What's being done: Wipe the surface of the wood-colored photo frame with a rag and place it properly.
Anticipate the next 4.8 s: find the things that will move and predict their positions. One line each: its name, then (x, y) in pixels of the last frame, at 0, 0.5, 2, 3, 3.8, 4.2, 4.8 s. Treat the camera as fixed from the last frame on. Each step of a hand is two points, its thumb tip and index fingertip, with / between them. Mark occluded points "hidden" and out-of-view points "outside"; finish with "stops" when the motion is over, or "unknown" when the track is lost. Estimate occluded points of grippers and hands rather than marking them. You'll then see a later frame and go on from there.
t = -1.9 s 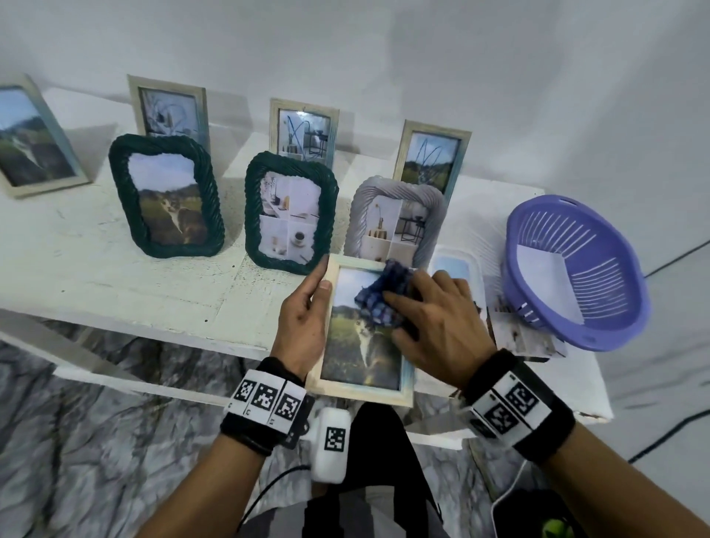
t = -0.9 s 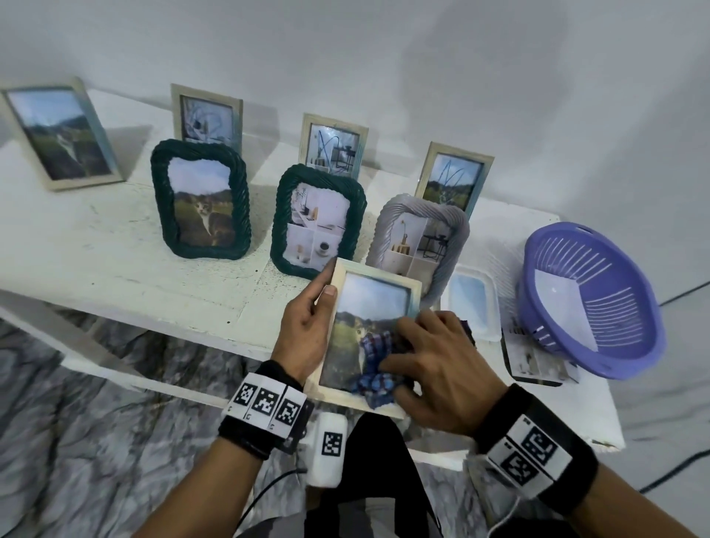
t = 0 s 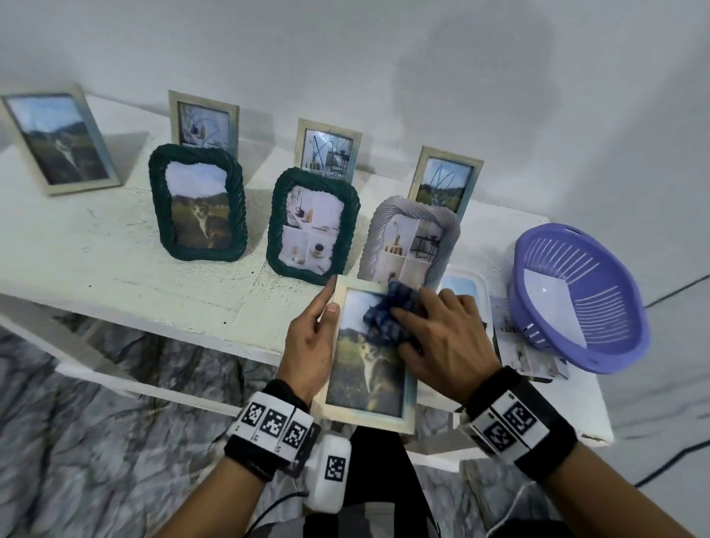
wood-colored photo frame: (369, 355) (367, 343) (414, 321) (277, 314) (72, 197) (86, 204) (89, 208)
blue checkered rag: (390, 314) (448, 319) (465, 303) stops
left hand: (332, 302)/(332, 274) (330, 297)/(330, 268) (438, 291)/(435, 309) (210, 253)/(262, 267) outside/(52, 175) outside/(69, 184) (104, 257)/(111, 267)
right hand: (403, 345)/(399, 325) (461, 345)/(448, 312) (423, 342)/(433, 305) (306, 278)/(279, 303) (111, 180)/(100, 190) (119, 190)/(109, 194) (188, 256)/(173, 257)

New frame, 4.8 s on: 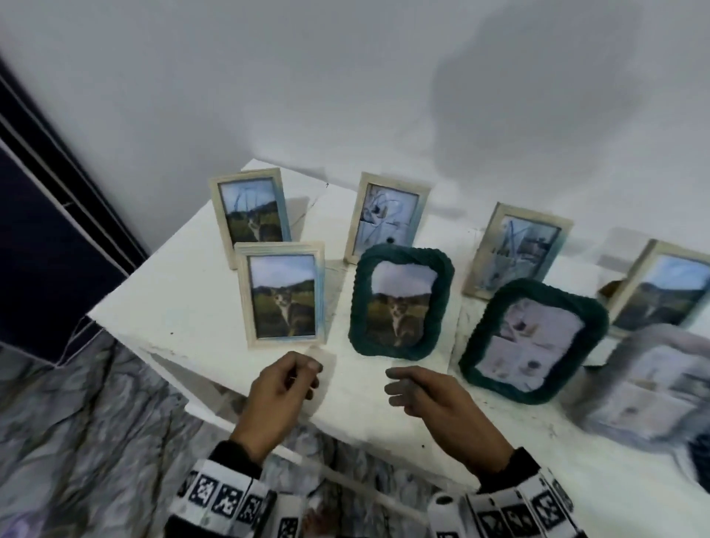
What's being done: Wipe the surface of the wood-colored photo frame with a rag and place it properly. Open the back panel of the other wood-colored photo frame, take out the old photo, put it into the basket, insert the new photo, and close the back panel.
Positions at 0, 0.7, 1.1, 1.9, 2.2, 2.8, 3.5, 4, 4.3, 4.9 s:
wood-colored photo frame: (663, 292) (663, 292) (666, 298) outside outside outside (585, 509) stops
cat photo print: (663, 292) (663, 292) (666, 298) outside outside hidden hidden hidden hidden hidden
left hand: (315, 365)/(322, 378) outside (633, 272)/(627, 265) outside outside outside/(651, 468) (562, 481)/(541, 459) (564, 477)/(541, 457) (569, 479)/(542, 456) (569, 485)/(546, 471)
right hand: (409, 378)/(388, 376) outside (705, 290)/outside outside outside outside/(699, 522) outside/(646, 525) outside/(630, 507) (645, 529)/(646, 519) (650, 523)/(642, 490)

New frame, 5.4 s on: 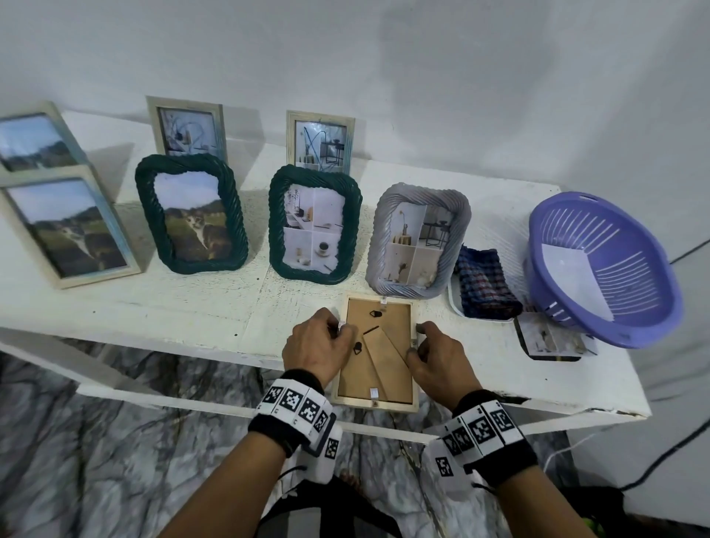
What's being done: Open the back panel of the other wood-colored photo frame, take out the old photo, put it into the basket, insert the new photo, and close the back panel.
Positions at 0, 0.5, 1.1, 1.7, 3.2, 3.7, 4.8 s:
brown back panel: (376, 352) (378, 361) (376, 361) (375, 355) (429, 353) (456, 366) (461, 361)
left hand: (350, 322)/(337, 331) (350, 329)/(334, 338) (350, 331)/(334, 338) (349, 329)/(334, 334) (339, 333)/(338, 321) stops
right hand: (409, 349)/(414, 333) (382, 308)/(402, 302) (396, 302)/(404, 303) (369, 424)/(387, 407) (430, 378)/(454, 357) (463, 399)/(482, 384) (344, 394)/(376, 308)

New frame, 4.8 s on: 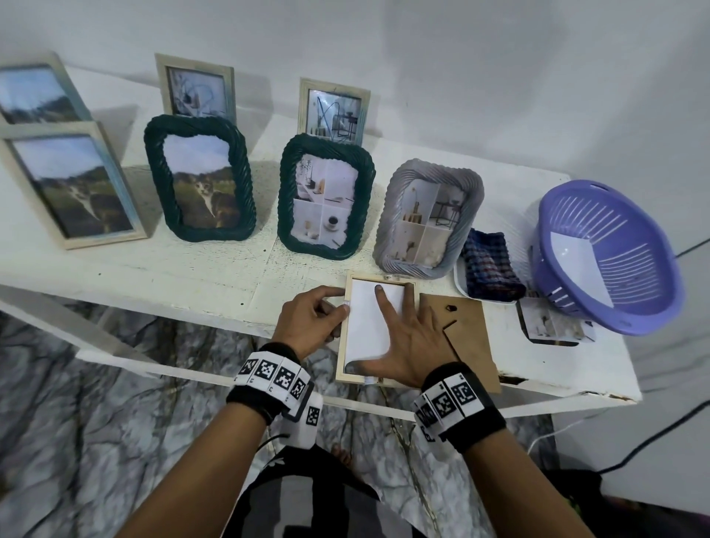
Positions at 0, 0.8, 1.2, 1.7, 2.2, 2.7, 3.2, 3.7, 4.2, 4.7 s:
cat photo print: (373, 327) (385, 314) (394, 304) (417, 305) (485, 303) (554, 306) (554, 327) stops
interior collage photo print: (579, 268) (579, 268) (579, 268) (579, 268) (579, 268) (579, 268) (579, 268) (579, 268) (569, 275) (596, 250)
purple plastic basket: (607, 256) (607, 256) (607, 256) (607, 256) (607, 256) (632, 254) (619, 261) (596, 263) (597, 265) (606, 266)
left hand: (346, 307)/(346, 294) (347, 302)/(346, 289) (369, 293)/(374, 286) (418, 305)/(419, 303) (469, 299)/(478, 289) (539, 302)/(535, 301) (541, 293)/(525, 296) (560, 272)/(544, 257) stops
right hand: (348, 367)/(383, 285) (368, 340)/(400, 277) (396, 317)/(436, 260) (432, 317)/(431, 298) (584, 322)/(600, 294) (642, 324)/(654, 299) (622, 337)/(624, 315) (625, 252)/(616, 234) (557, 268)/(552, 230) (604, 209)/(580, 206)

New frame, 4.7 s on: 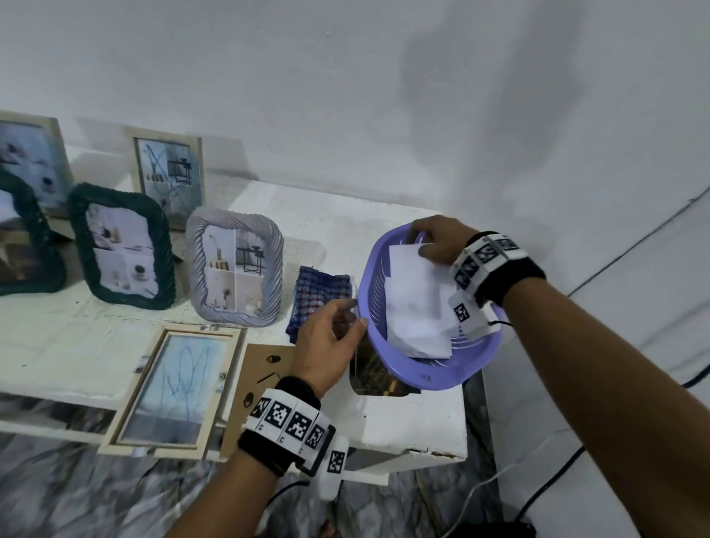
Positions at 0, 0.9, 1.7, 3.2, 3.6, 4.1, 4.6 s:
brown back panel: (260, 386) (260, 386) (260, 386) (190, 386) (172, 388) (180, 388) (174, 389)
interior collage photo print: (422, 291) (201, 341) (175, 387) (147, 387) hidden hidden hidden
left hand: (364, 316)/(357, 300) (161, 340)/(164, 332) (135, 373)/(144, 350) (125, 383)/(153, 343) (125, 383)/(153, 342) (136, 389)/(155, 340) (126, 392)/(154, 341)
right hand: (428, 249)/(410, 245) (238, 352)/(234, 336) (194, 395)/(220, 368) (177, 400)/(207, 389) (158, 397)/(193, 393) (229, 389)/(215, 375) (211, 384)/(213, 374)

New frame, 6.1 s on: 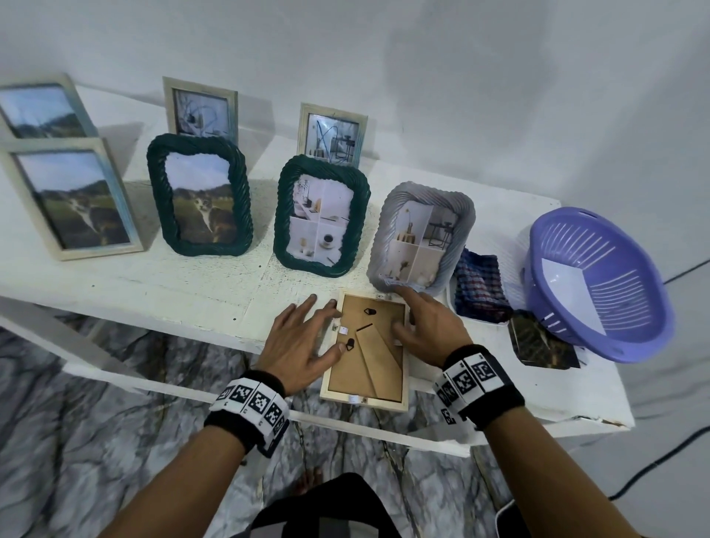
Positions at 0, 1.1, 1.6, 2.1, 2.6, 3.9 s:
wood-colored photo frame: (367, 349) (365, 348) (367, 348) (367, 348) (372, 341) (355, 337)
left hand: (341, 345)/(339, 316) (341, 346)/(339, 315) (341, 346)/(337, 315) (326, 332)/(325, 318) (329, 317)/(359, 333) (327, 295)/(325, 276)
right hand: (395, 321)/(390, 286) (358, 394)/(378, 321) (357, 385)/(370, 329) (384, 354)/(390, 322) (392, 328)/(386, 317) (474, 272)/(493, 267)

